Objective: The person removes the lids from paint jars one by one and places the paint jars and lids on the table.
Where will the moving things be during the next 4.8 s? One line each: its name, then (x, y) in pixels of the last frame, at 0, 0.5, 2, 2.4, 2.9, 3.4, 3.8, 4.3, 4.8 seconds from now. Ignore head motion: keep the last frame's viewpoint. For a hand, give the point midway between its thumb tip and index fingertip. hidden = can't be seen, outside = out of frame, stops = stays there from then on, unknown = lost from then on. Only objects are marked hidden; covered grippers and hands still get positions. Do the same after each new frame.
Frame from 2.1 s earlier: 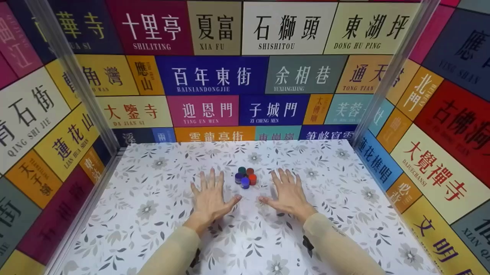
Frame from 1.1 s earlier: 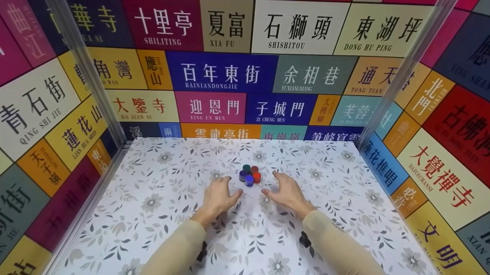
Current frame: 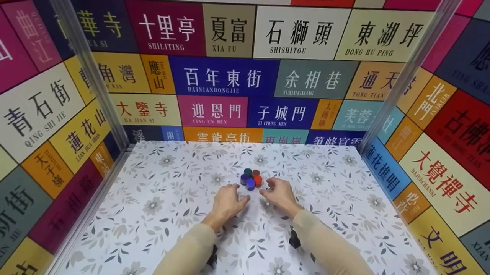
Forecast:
left hand: (249, 188) (253, 188) (255, 190) (255, 190) (254, 190) (254, 189) (255, 183) (259, 176) (261, 172)

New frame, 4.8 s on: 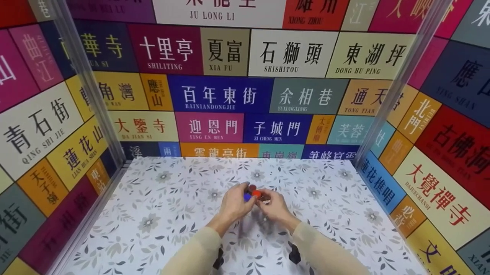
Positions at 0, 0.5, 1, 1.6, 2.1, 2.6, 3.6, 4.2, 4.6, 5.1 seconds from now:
left hand: (257, 187) (261, 190) (263, 193) (266, 194) (268, 197) stops

